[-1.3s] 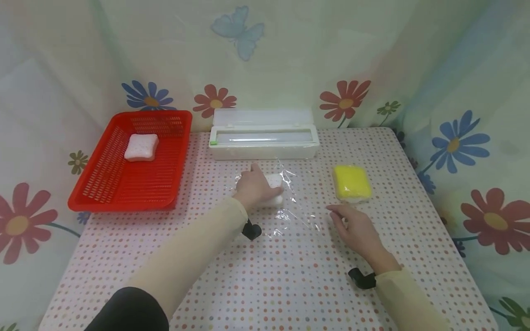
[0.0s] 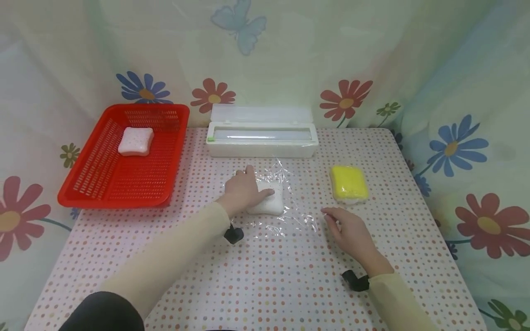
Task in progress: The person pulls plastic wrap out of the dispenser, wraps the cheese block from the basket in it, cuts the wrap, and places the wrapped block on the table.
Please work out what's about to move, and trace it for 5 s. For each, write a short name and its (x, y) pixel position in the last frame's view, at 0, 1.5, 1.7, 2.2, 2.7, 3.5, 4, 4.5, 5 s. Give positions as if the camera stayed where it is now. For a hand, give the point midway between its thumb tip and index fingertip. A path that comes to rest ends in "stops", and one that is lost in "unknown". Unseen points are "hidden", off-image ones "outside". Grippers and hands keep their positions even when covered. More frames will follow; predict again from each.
clear plastic wrap sheet: (277, 202) (263, 196) (263, 193) stops
left hand: (272, 183) (227, 226) (227, 217) (231, 199) (233, 194) (234, 199) (230, 200) (250, 203) (264, 207)
right hand: (338, 214) (325, 229) (327, 222) (326, 202) (324, 198) (320, 200) (322, 201) (307, 202) (289, 209)

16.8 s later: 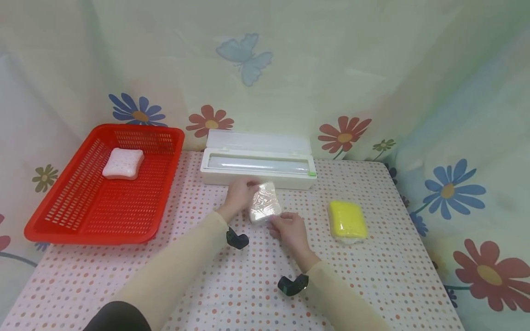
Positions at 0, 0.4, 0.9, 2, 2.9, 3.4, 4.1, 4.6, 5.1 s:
white cheese block: (263, 202) (264, 202) (265, 202) (264, 203) (264, 205) (265, 204) (264, 205) (265, 203) (265, 213)
clear plastic wrap sheet: (263, 202) (264, 204) (265, 204) (264, 204) (264, 206) (265, 205) (264, 206) (265, 203) (265, 213)
left hand: (271, 184) (276, 190) (269, 204) (271, 205) (269, 206) (264, 205) (265, 203) (266, 196) (263, 205)
right hand: (288, 216) (284, 220) (290, 207) (276, 205) (282, 206) (285, 206) (285, 204) (291, 198) (291, 205)

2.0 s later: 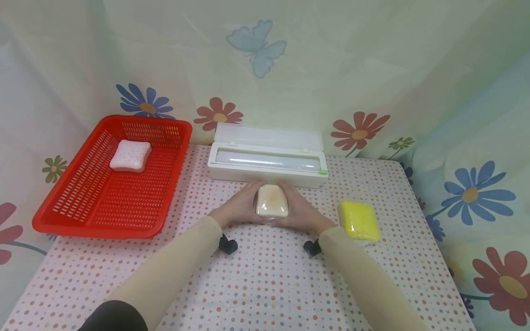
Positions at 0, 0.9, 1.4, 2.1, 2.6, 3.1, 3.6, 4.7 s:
white cheese block: (272, 201) (272, 203) (272, 202) (272, 203) (273, 201) (273, 212) stops
clear plastic wrap sheet: (272, 202) (272, 204) (272, 203) (272, 204) (273, 201) (273, 212) stops
left hand: (279, 203) (277, 204) (271, 203) (273, 201) (274, 194) (271, 203) (268, 203) (280, 214)
right hand: (284, 203) (290, 204) (294, 205) (294, 203) (300, 197) (300, 204) (298, 208) (286, 214)

